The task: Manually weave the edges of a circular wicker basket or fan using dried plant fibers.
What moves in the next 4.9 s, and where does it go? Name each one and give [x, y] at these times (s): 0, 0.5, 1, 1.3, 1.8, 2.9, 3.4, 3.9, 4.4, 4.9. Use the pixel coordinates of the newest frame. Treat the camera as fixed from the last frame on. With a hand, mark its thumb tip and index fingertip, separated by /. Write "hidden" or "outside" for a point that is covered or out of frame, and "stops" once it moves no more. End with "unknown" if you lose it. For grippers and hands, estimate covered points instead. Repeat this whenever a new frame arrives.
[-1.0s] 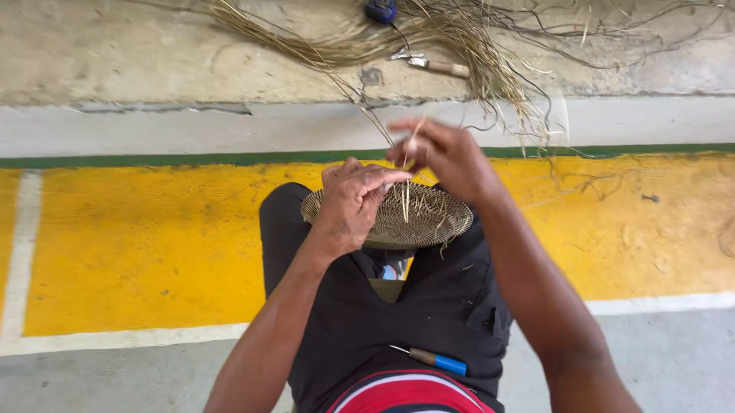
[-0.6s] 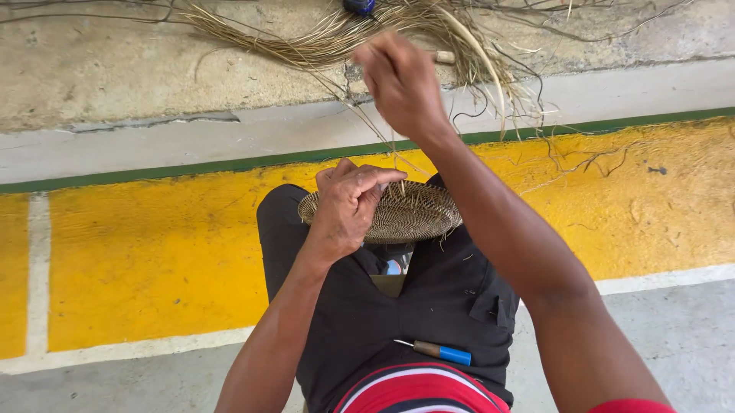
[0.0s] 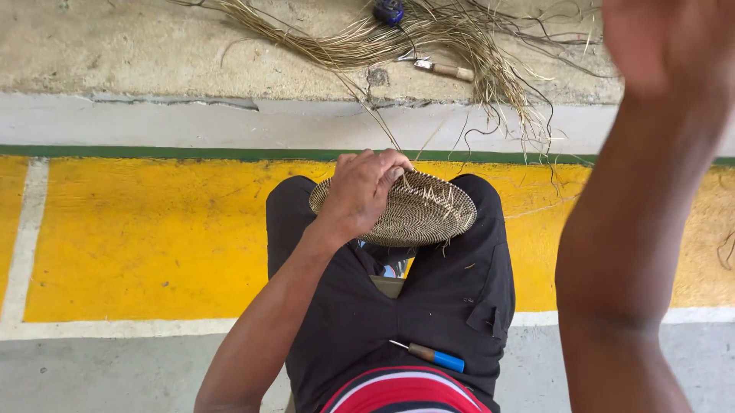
round woven wicker basket: [394, 208] [394, 210] [399, 212] [400, 211] [399, 210] [399, 210] [406, 212] [402, 223] stops
pale dried fiber strand: [425, 146] [389, 156] [402, 119] [404, 110] [429, 80] [454, 325] [484, 325] [475, 268] [425, 159] [444, 104]
left hand: [403, 172]/[408, 169] [407, 166]/[415, 165] [398, 181]/[409, 169] [396, 176]/[402, 167] [404, 181]/[406, 172] [397, 196]/[415, 182] [397, 195]/[429, 181] [414, 189]/[442, 179] [409, 191]/[428, 182] [410, 197]/[432, 190]
right hand: [701, 9]/[666, 1] [447, 205]/[436, 205] [437, 192]/[440, 186] [428, 187]/[431, 182] [428, 192]/[425, 184] [433, 184]/[427, 172] [422, 159]/[420, 160] [439, 158]/[424, 161] [433, 114]/[417, 108] [406, 54]/[403, 71]

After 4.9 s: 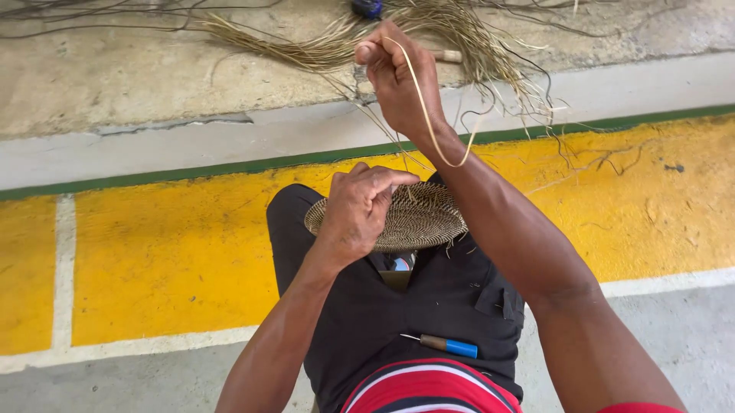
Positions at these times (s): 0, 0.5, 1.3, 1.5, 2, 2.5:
pale dried fiber strand: [417, 89] [415, 150] [407, 126] [444, 43] [507, 41] [489, 15]
left hand: [394, 188]/[415, 178] [393, 174]/[407, 166] [403, 176]/[409, 177] [402, 181]/[412, 169] stops
right hand: [371, 44]/[371, 62] [558, 29]/[577, 6] [446, 216]/[442, 209] [437, 181]/[438, 174] [419, 177]/[421, 169] [420, 179]/[422, 171]

